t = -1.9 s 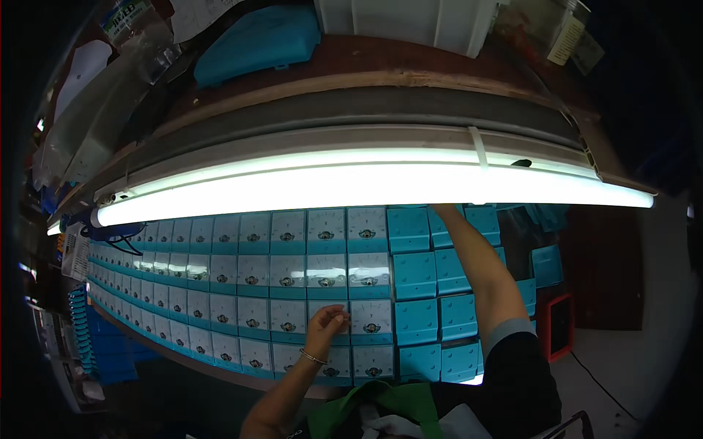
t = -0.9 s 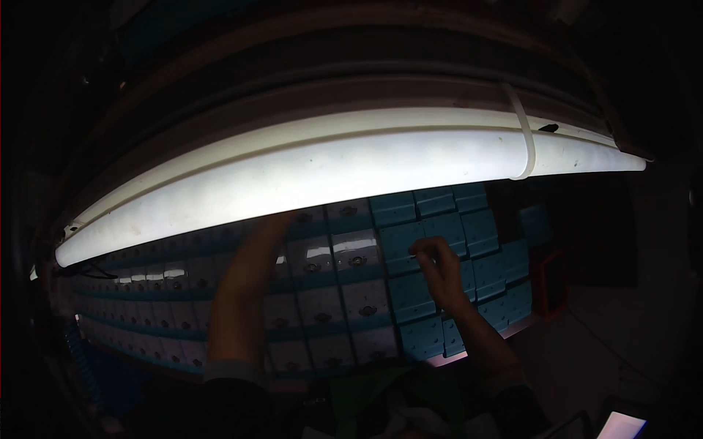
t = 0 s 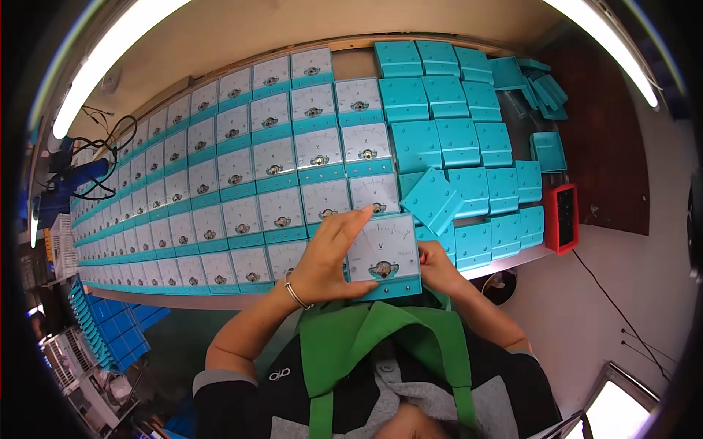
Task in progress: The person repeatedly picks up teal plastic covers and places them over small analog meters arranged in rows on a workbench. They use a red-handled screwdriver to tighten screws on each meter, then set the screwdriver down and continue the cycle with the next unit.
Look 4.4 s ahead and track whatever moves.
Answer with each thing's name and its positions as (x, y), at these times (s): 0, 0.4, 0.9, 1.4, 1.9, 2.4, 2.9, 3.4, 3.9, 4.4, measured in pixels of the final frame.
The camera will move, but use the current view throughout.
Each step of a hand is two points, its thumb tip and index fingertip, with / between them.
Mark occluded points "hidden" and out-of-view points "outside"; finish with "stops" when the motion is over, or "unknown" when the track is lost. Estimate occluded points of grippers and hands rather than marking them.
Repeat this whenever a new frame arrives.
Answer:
analog voltmeter: (383, 256) (386, 270) (387, 269) (386, 268) (371, 253) (374, 250) (375, 250) (363, 274) (371, 222) (374, 219)
teal plastic meter cover: (432, 200) (432, 200) (432, 200) (432, 200) (432, 200) (428, 197) (428, 198) (429, 198) (401, 214) (389, 218)
red-handled screwdriver: hidden hidden hidden hidden (433, 231) hidden hidden hidden (428, 255) (412, 241)
left hand: (369, 282)/(370, 209) (373, 297)/(374, 226) unknown
right hand: (398, 268)/(394, 247) (393, 286)/(386, 277) (393, 287)/(389, 280) (392, 290)/(388, 279) (412, 242)/(414, 218) (427, 229)/(438, 188) (427, 229)/(438, 188) (426, 230)/(436, 187) (418, 224)/(398, 205) (389, 254)/(392, 196)

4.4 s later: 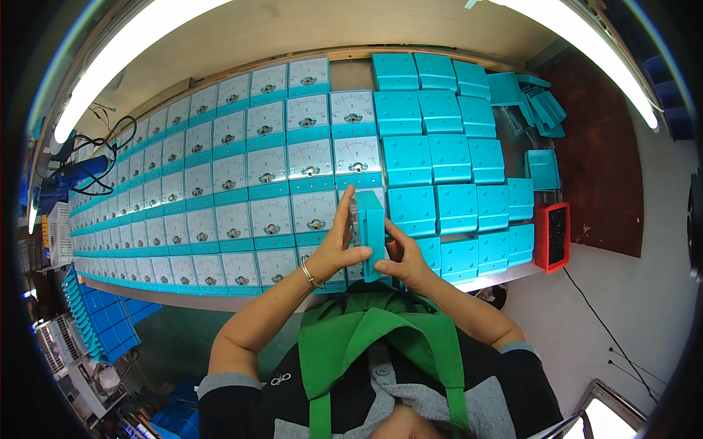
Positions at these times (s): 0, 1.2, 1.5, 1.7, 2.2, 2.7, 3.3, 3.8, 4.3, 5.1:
teal plastic meter cover: (371, 233) hidden hidden hidden (351, 72) stops
analog voltmeter: (353, 113) (353, 113) (353, 113) (356, 105) (377, 212) (394, 283) (396, 289) (395, 287) (387, 274) (370, 245)
teal plastic meter cover: hidden hidden hidden hidden (418, 203) (439, 216) (439, 216) (439, 216) (439, 216) (400, 239)
red-handled screwdriver: (395, 255) hidden hidden hidden hidden hidden hidden hidden hidden (422, 282)
left hand: (371, 251)/(351, 190) (328, 87)/(321, 77) (340, 136)/(341, 103) (348, 133)/(354, 91) (366, 241)/(367, 176) (381, 311)/(383, 244) (381, 318)/(388, 254) unknown
right hand: (372, 267)/(378, 210) (414, 222)/(416, 206) (406, 218)/(406, 206) (405, 199)/(404, 189) (418, 229)/(423, 203) (400, 301)/(393, 291) (401, 305)/(394, 294) (400, 301)/(393, 293) (408, 276)/(403, 265) (413, 265)/(397, 228)

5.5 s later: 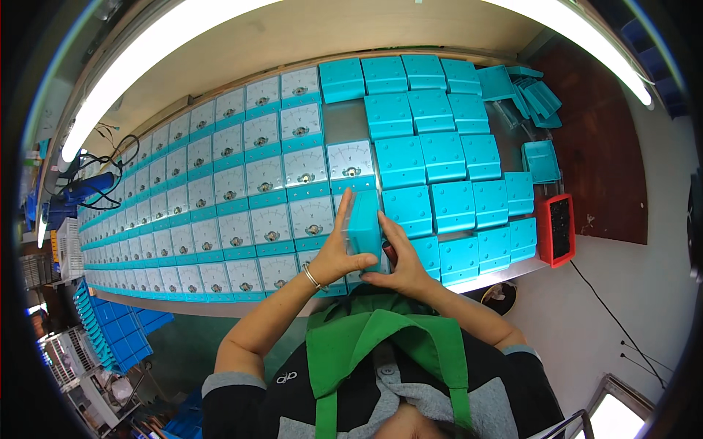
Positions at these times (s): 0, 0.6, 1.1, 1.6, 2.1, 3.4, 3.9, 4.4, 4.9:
teal plastic meter cover: (384, 75) (384, 75) (388, 80) (391, 85) (389, 176) (371, 200) (498, 149) (417, 208) (378, 198)
analog voltmeter: hidden hidden hidden hidden (393, 182) (360, 203) (493, 145) (401, 214) (378, 193)
teal plastic meter cover: (366, 229) (347, 117) stops
red-handled screwdriver: (390, 255) (421, 245) (423, 243) (424, 240) (425, 237) (418, 228) (495, 210) (451, 210) (436, 228)
left hand: (376, 259)/(350, 193) (329, 118)/(322, 88) (373, 104)/(372, 64) (373, 89)/(372, 58) (369, 174)/(377, 145) (347, 218)/(362, 202) (332, 204)/(330, 185) (335, 206)/(334, 187) (358, 233)/(330, 169)
right hand: (365, 277)/(380, 213) (404, 250)/(419, 213) (414, 242)/(423, 218) (415, 240)/(418, 221) (412, 214)/(416, 181) (397, 226)/(399, 194) (501, 179)/(495, 181) (450, 197)/(447, 187) (419, 205)/(414, 205)

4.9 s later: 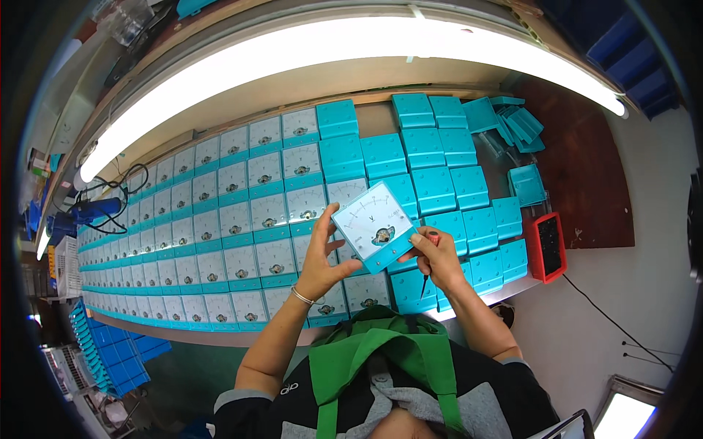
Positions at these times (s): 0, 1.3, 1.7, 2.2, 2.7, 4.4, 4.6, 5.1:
teal plastic meter cover: (377, 230) (460, 173) (483, 163) (452, 158) (464, 169) (531, 302) (542, 303) (535, 275)
analog voltmeter: (376, 226) (465, 170) (489, 160) (443, 169) (449, 174) (520, 299) (532, 300) (533, 272)
red-handled screwdriver: (429, 255) (470, 241) (472, 227) (472, 216) (472, 207) hidden hidden hidden
left hand: (359, 263)/(331, 206) (334, 243)/(324, 213) (322, 240)/(317, 218) (332, 242)/(330, 223) (330, 240)/(331, 224) (363, 260)/(368, 248) (358, 261)/(363, 250) (368, 266)/(371, 245)
right hand: (413, 235)/(408, 236) (472, 197)/(463, 206) (467, 192)/(460, 198) (451, 202)/(459, 189) (460, 200)/(471, 192) (511, 312)/(516, 316) (516, 309)/(520, 316) (522, 291)/(515, 290)

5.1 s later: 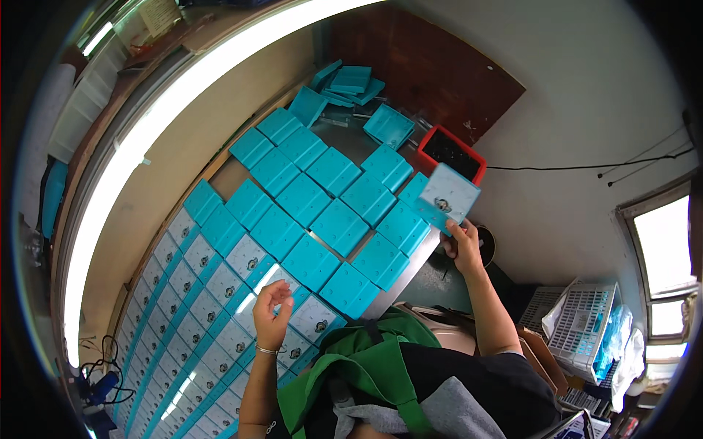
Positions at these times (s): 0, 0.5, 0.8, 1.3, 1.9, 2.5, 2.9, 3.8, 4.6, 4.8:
teal plastic meter cover: (446, 201) (283, 291) (273, 297) (279, 296) (323, 246) (297, 258) stops
analog voltmeter: (448, 198) (305, 281) (298, 286) (299, 284) (301, 309) (311, 300) (313, 302) (324, 303) (323, 304) (315, 307)
red-handled screwdriver: hidden (365, 301) (358, 303) (351, 304) (353, 263) hidden hidden hidden hidden hidden
left hand: (291, 301)/(282, 282) (315, 315)/(268, 260) (306, 316)/(260, 269) (305, 316)/(252, 270) (313, 336)/(255, 287) (316, 333)/(257, 283) (315, 334)/(263, 286) unknown
right hand: (449, 221)/(445, 225) (333, 289)/(334, 286) (327, 289)/(327, 288) (325, 246)/(308, 273) (337, 284)/(327, 258) (322, 299)/(314, 296) (321, 302)/(313, 297) (317, 299)/(313, 305) stops

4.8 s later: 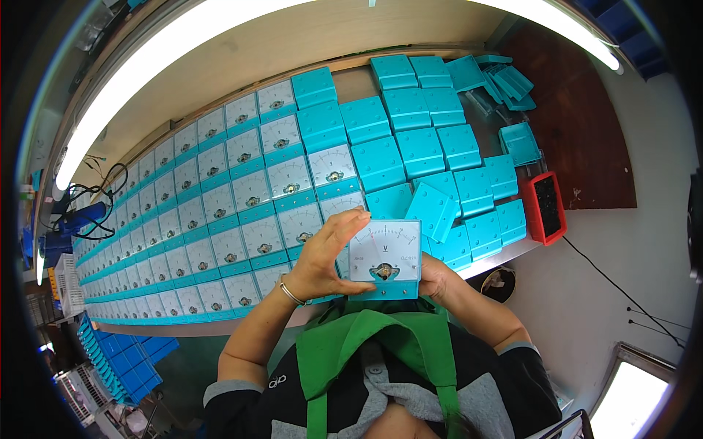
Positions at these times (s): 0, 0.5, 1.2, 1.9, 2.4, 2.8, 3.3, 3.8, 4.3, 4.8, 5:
teal plastic meter cover: (432, 212) (432, 212) (432, 212) (432, 212) (432, 212) (432, 212) (432, 212) (433, 212) (361, 265) (444, 185) (556, 127)
analog voltmeter: (384, 258) (365, 227) (373, 236) (370, 240) (366, 240) (350, 238) hidden hidden hidden hidden hidden
red-handled screwdriver: hidden (443, 225) (418, 235) (402, 246) (399, 249) (433, 227) (431, 235) (417, 241) (400, 247) (469, 237) (493, 221)
left hand: (369, 288)/(369, 217) (359, 255)/(336, 187) (365, 262)/(347, 195) (364, 263)/(351, 201) (360, 264)/(346, 204) (343, 266)/(320, 202) unknown
right hand: (383, 247)/(371, 253) (437, 220)/(433, 204) (399, 241)/(410, 218) (384, 255)/(397, 238) (388, 258)/(398, 241) (444, 217)/(448, 201) (431, 220)/(433, 209) (434, 233)/(442, 198) (414, 297)/(348, 226) (472, 193)/(463, 203) (498, 174)/(482, 172)

